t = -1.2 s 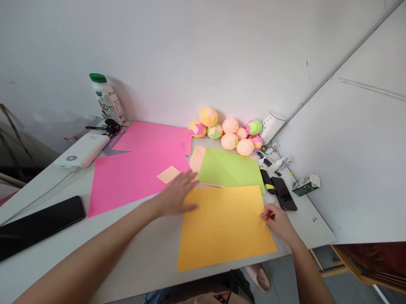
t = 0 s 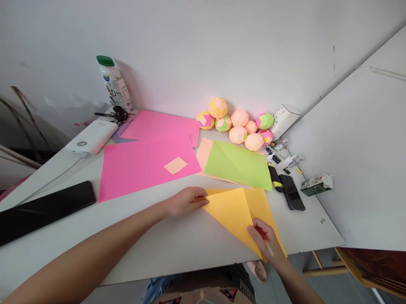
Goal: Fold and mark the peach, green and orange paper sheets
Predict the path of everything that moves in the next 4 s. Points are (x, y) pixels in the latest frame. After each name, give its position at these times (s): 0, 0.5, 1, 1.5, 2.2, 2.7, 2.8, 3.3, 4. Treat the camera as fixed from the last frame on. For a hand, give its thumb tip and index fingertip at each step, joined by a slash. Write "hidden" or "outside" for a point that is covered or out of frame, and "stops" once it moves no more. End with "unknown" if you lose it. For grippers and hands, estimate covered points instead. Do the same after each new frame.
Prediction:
orange paper sheet: (242, 216) (242, 215) (240, 214) (234, 209) (231, 208) stops
thin red pen: (265, 241) (244, 197) (249, 197) (244, 197) stops
left hand: (209, 201)/(203, 205) (205, 198)/(209, 195) (215, 234)/(224, 211) (217, 235)/(218, 208) (216, 234)/(215, 208) (215, 234)/(214, 206) (215, 234)/(214, 206) (214, 235)/(214, 206) (214, 234)/(210, 203)
right hand: (249, 223)/(258, 235) (233, 193)/(245, 197) (238, 191)/(240, 195) (238, 194)/(235, 187) (239, 194)/(234, 193) stops

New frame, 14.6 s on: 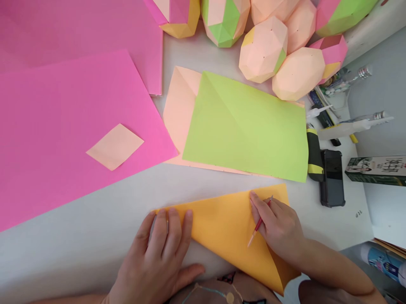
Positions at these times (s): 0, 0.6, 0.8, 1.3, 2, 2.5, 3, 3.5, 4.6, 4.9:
orange paper sheet: (237, 231) (239, 231) (242, 232) (244, 231) (243, 228) (251, 235) (240, 230) (232, 233) (222, 224) (223, 226)
thin red pen: (259, 223) (261, 221) (260, 221) (258, 216) (255, 214) (250, 204) (244, 203) (245, 221) (235, 238) (235, 238)
left hand: (204, 259)/(192, 212) (203, 257)/(178, 213) (201, 260)/(180, 214) (209, 288)/(200, 229) (237, 290)/(253, 264) (247, 298)/(247, 251) (212, 260)/(210, 210) (198, 243)/(200, 208) (175, 223)/(160, 195) (169, 223)/(148, 202)
right hand: (263, 203)/(252, 194) (263, 204)/(251, 197) (264, 205)/(251, 200) (265, 209)/(257, 216) (261, 209)/(254, 215) (260, 205)/(252, 206) (252, 199)/(245, 203) (250, 208)/(237, 205) (231, 216)/(225, 209) (229, 216)/(225, 207)

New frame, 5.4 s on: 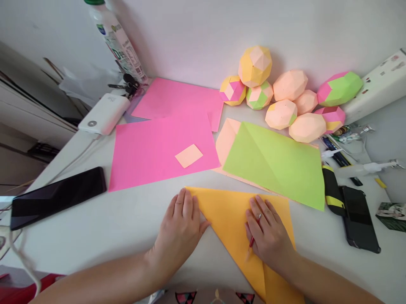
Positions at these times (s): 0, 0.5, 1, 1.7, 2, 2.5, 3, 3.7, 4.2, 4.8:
orange paper sheet: (247, 230) (248, 234) (247, 235) (242, 228) (241, 226) (242, 227) (253, 240) (251, 236) stops
thin red pen: (253, 239) (252, 240) (250, 239) (247, 238) (246, 239) (261, 235) (277, 232) (283, 204) stops
left hand: (207, 216)/(195, 197) (207, 210)/(194, 201) (216, 222)/(197, 197) (251, 276)/(238, 229) (260, 290)/(241, 231) (252, 284)/(241, 236) (246, 264)/(251, 211) (246, 270)/(253, 209) stops
right hand: (248, 222)/(246, 214) (248, 222)/(246, 213) (250, 223)/(246, 213) (248, 224)/(245, 214) (248, 225)/(245, 214) (250, 223)/(245, 215) (266, 221)/(262, 224) (265, 198)/(270, 203) stops

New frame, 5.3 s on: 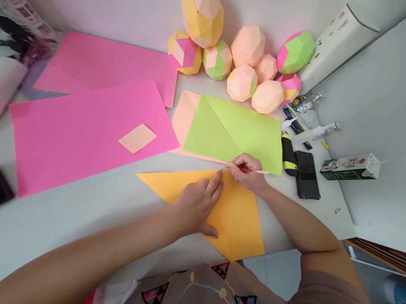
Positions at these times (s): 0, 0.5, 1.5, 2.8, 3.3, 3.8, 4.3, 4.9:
orange paper sheet: (219, 207) (204, 196) (190, 193) (189, 190) (189, 190) (190, 191) (189, 192) (180, 206)
small peach paper diamond: (138, 139) (138, 139) (138, 139) (138, 139) (138, 139) (138, 139) (138, 139) (146, 133)
thin red pen: (247, 170) (251, 167) (233, 204) (224, 261) (225, 262) (225, 261) (244, 195) (248, 193)
left hand: (217, 238)/(221, 184) (201, 222)/(208, 176) (201, 235)/(196, 191) (201, 239)/(194, 190) (200, 239)/(195, 190) (200, 239)/(195, 190) (199, 240)/(194, 193) (153, 154)/(150, 146)
right hand: (230, 165)/(238, 170) (235, 161)/(240, 166) (211, 208)/(215, 207) (210, 254)/(208, 263) (210, 255)/(209, 264) (209, 256)/(208, 265) (229, 190)/(227, 188) (233, 183)/(227, 185)

